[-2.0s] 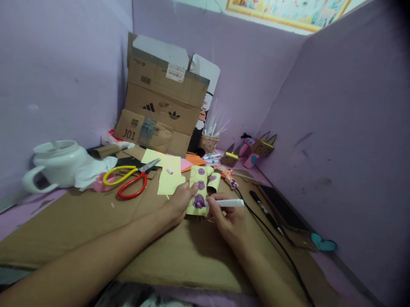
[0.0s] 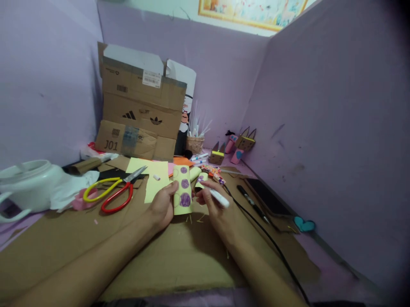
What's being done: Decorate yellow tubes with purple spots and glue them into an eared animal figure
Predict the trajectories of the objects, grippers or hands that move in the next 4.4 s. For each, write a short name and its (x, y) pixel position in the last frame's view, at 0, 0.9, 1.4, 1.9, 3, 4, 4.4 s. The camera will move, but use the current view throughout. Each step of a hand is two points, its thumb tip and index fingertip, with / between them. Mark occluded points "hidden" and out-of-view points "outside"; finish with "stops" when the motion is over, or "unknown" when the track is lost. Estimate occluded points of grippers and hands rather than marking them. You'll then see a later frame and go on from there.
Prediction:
white marker with purple tip: (215, 195) (216, 200) (215, 201) (213, 202) stops
left hand: (181, 182)/(188, 179) (189, 188)/(185, 185) stops
right hand: (202, 190)/(199, 185) (205, 193)/(201, 196) (204, 196)/(201, 201) (201, 197)/(199, 203) (200, 196)/(197, 199) (195, 199)/(193, 203) (197, 198)/(195, 205)

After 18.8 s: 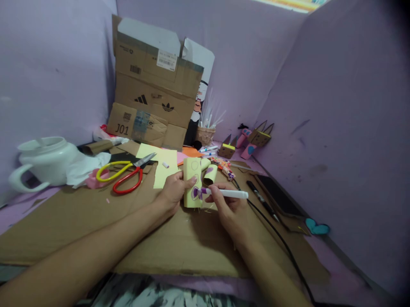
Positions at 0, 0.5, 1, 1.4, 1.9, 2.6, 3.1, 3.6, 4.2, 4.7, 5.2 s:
right hand: (211, 187)/(208, 191) (211, 188)/(208, 194) (210, 188)/(207, 192) (210, 188)/(207, 192) (210, 189)/(207, 195) (211, 188)/(207, 191) (211, 188)/(209, 194) (211, 188)/(208, 193) (221, 185)/(215, 189) (214, 187)/(209, 191) (214, 186)/(210, 191)

